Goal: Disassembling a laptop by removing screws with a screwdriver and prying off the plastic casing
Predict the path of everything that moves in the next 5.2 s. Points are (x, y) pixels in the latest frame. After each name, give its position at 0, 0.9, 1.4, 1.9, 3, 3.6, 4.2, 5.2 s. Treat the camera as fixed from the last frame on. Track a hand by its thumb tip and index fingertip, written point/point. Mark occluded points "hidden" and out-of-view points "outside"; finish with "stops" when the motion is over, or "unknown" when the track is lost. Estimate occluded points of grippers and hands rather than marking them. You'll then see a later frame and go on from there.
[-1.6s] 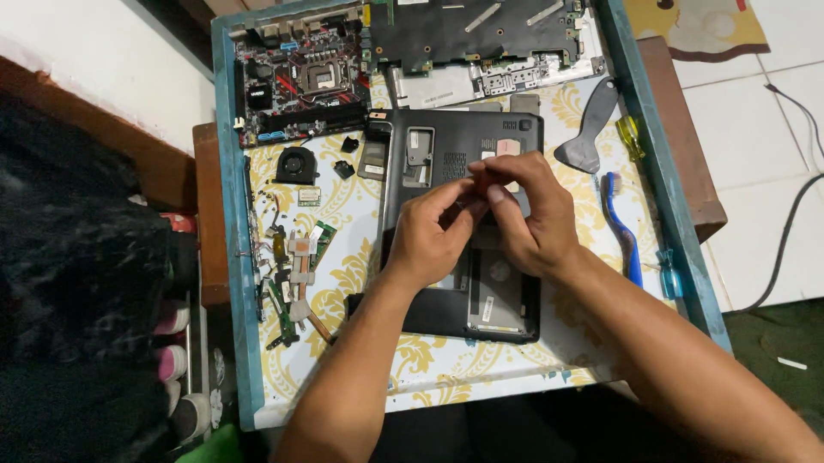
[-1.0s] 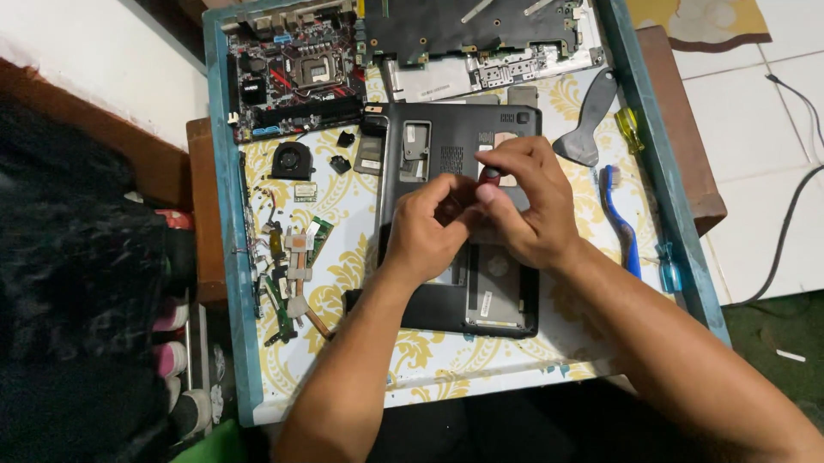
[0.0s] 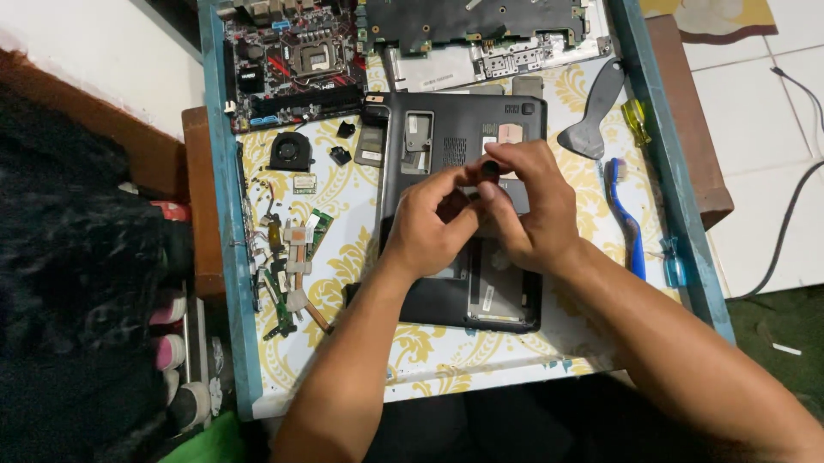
left hand: (486, 198)/(491, 181) (488, 196)/(489, 181) (478, 201)/(474, 181) (483, 202)/(484, 197) (482, 190)/(494, 182) (486, 192)/(495, 179) (482, 191)/(482, 184) (487, 226)/(468, 210)
right hand: (483, 185)/(488, 144) (495, 176)/(495, 147) (499, 174)/(494, 146) (480, 181)/(492, 143) (486, 180)/(492, 143) (496, 179)/(493, 142) (475, 189)/(488, 148) (488, 180)/(498, 142)

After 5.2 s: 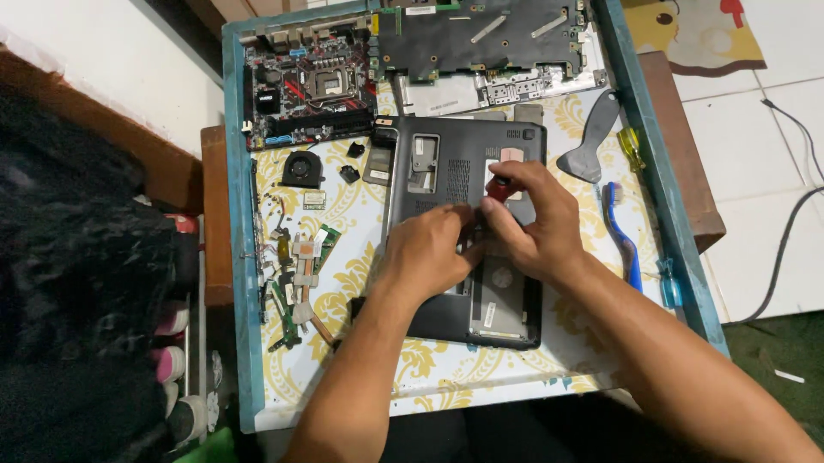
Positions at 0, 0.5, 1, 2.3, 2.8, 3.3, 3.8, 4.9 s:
red-handled screwdriver: (496, 193) (503, 190) (496, 206) (485, 215) (486, 218) (474, 216) (472, 215) (492, 204)
left hand: (486, 244)/(468, 229) (473, 246)/(466, 226) (488, 225)/(472, 205) (487, 217)/(491, 203) (491, 220)/(478, 211) (477, 215)/(484, 202) stops
right hand: (487, 201)/(496, 165) (491, 192)/(504, 151) (498, 210)/(496, 177) (484, 214)/(472, 187) (473, 223)/(492, 194) (472, 213)/(477, 190) (477, 210)/(481, 178) (501, 204)/(488, 166)

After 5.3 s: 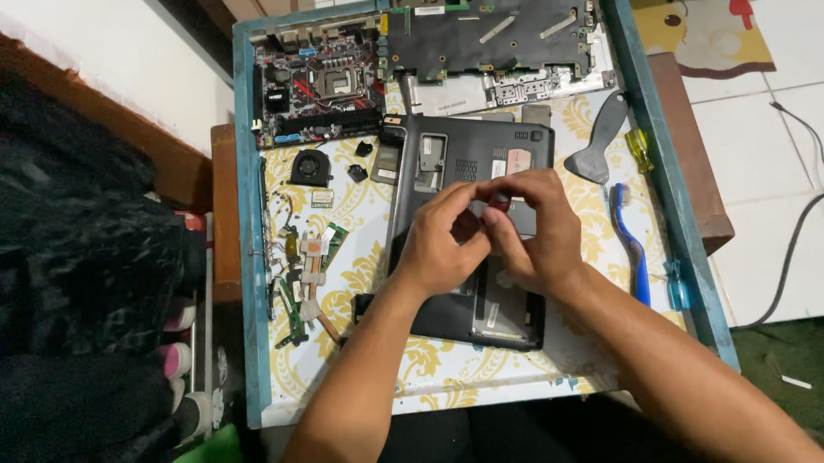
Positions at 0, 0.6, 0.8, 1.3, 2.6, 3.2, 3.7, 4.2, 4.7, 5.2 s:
red-handled screwdriver: (496, 207) (489, 211) (494, 206) (497, 201) (580, 203) (569, 204) (570, 200) (559, 211) (557, 204) (560, 197)
left hand: (493, 219)/(499, 195) (500, 231)/(502, 190) (490, 229)/(507, 199) (493, 217)/(497, 198) (514, 252)/(522, 232) (519, 248)/(539, 217) (530, 240)/(550, 212) (546, 226)/(545, 214) (539, 218)/(553, 161) (542, 218)/(561, 187)
right hand: (490, 210)/(507, 171) (481, 228)/(491, 195) (480, 223)/(495, 200) (489, 207)/(499, 175) (581, 196)/(603, 172) (565, 204)/(585, 179) (566, 201)/(583, 175) (547, 214)/(565, 177) (578, 206)/(574, 171) (571, 199)/(584, 167)

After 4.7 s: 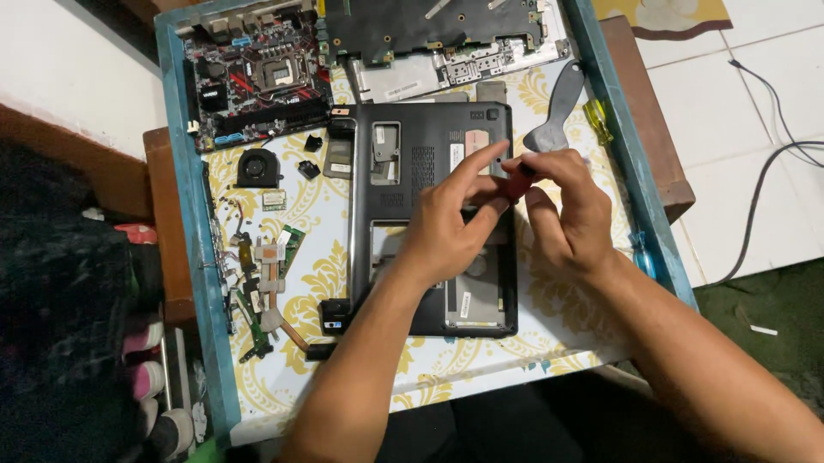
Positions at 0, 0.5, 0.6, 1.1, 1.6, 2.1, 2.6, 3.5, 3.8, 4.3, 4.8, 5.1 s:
red-handled screwdriver: (514, 188) (517, 180) (517, 178) (518, 184) (515, 182) (515, 182) (514, 178) (514, 175) (519, 174) (522, 172) (521, 182) (522, 188)
left hand: (497, 203)/(505, 142) (501, 203)/(517, 169) (498, 205)/(514, 174) (503, 208)/(505, 193) (503, 206)/(504, 190) (505, 205)/(505, 195) (500, 207)/(502, 197) (504, 208)/(513, 182) (508, 212)/(509, 192) (502, 214)/(511, 195) (507, 218)/(510, 199) (513, 218)/(514, 210)
right hand: (535, 188)/(527, 152) (528, 181)/(537, 147) (513, 190)/(533, 148) (504, 193)/(529, 146) (505, 192)/(529, 145) (504, 195)/(537, 143) (505, 193)/(534, 144) (513, 188)/(533, 144) (514, 184)/(543, 134) (520, 186)/(543, 140) (521, 189)/(538, 152) (507, 196)/(532, 157)

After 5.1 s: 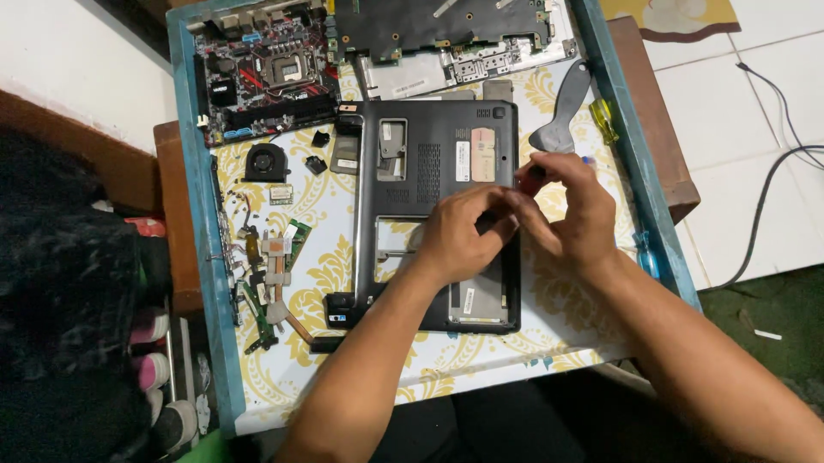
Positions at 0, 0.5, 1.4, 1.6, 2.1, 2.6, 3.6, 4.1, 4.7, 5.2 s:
red-handled screwdriver: (527, 185) (531, 179) (531, 181) (528, 190) (535, 176) (535, 175) (515, 206) (510, 225) (505, 233) (504, 229)
black laptop bottom casing: (438, 215) (438, 215) (438, 215) (438, 215) (438, 216) (437, 213) (396, 173) stops
left hand: (516, 216)/(518, 207) (516, 210)/(517, 205) (518, 210)/(515, 208) (465, 194)/(462, 189) (465, 236)/(438, 180) (411, 227)/(415, 162) (376, 187)/(367, 144) (391, 187)/(384, 143) (495, 261)/(509, 241) (503, 249)/(512, 221)
right hand: (512, 193)/(536, 155) (528, 186)/(551, 151) (533, 187)/(542, 153) (512, 194)/(527, 155) (529, 184)/(545, 145) (531, 183)/(550, 143) (502, 212)/(518, 176) (492, 228)/(508, 201) (499, 233)/(499, 218) (506, 223)/(498, 205)

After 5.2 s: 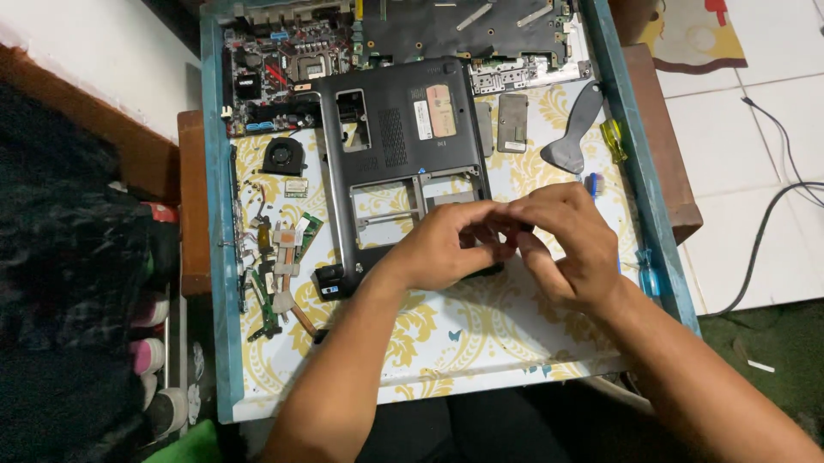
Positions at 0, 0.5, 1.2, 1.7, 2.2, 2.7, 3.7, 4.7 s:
red-handled screwdriver: (514, 235) (509, 229) (520, 219) (511, 223) (501, 236) (500, 230) (497, 231) (475, 245)
left hand: (511, 255)/(522, 228) (511, 253)/(513, 240) (511, 257)/(510, 238) (495, 253)/(498, 241) (501, 253)/(517, 237) (500, 255)/(509, 239) (502, 253)/(509, 240) (462, 267)/(472, 257)
right hand: (518, 229)/(511, 211) (510, 236)/(511, 209) (520, 222)/(534, 194) (503, 228)/(517, 202) (501, 243)/(509, 227) (498, 235)/(502, 213) (506, 231)/(501, 218) (477, 253)/(489, 232)

